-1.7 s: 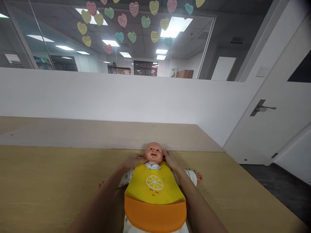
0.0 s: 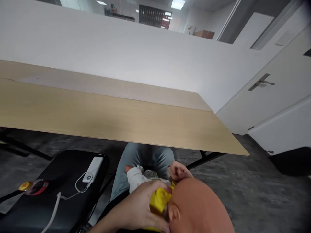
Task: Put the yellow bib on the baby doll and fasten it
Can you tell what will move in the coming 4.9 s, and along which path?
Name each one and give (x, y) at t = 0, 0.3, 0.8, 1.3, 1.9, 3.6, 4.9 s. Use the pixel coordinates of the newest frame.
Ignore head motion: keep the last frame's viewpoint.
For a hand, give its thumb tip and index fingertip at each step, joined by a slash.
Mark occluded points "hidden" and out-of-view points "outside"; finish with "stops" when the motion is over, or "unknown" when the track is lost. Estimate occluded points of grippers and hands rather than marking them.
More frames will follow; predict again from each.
baby doll in white clothes: (187, 207) (185, 218) (181, 220) (179, 220) (176, 216) (165, 203) (171, 143)
yellow bib with orange pocket: (159, 201) (156, 212) (154, 210) (153, 207) (150, 210) (147, 214) (159, 173)
left hand: outside/(172, 193) (160, 214)/(171, 198) (165, 192)/(163, 186) (162, 187)/(161, 168) (160, 190)/(160, 165) (145, 200)/(156, 176) (156, 143)/(156, 141)

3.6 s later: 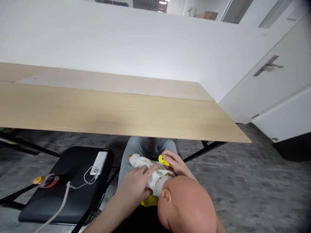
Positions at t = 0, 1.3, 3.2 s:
baby doll in white clothes: (168, 191) (171, 134) (161, 97)
yellow bib with orange pocket: (151, 201) (160, 164) (162, 110)
left hand: (149, 189)/(158, 167) (156, 135)/(156, 134) (155, 93)/(157, 90)
right hand: (162, 155)/(163, 159) (181, 140)/(180, 134) (174, 90)/(176, 95)

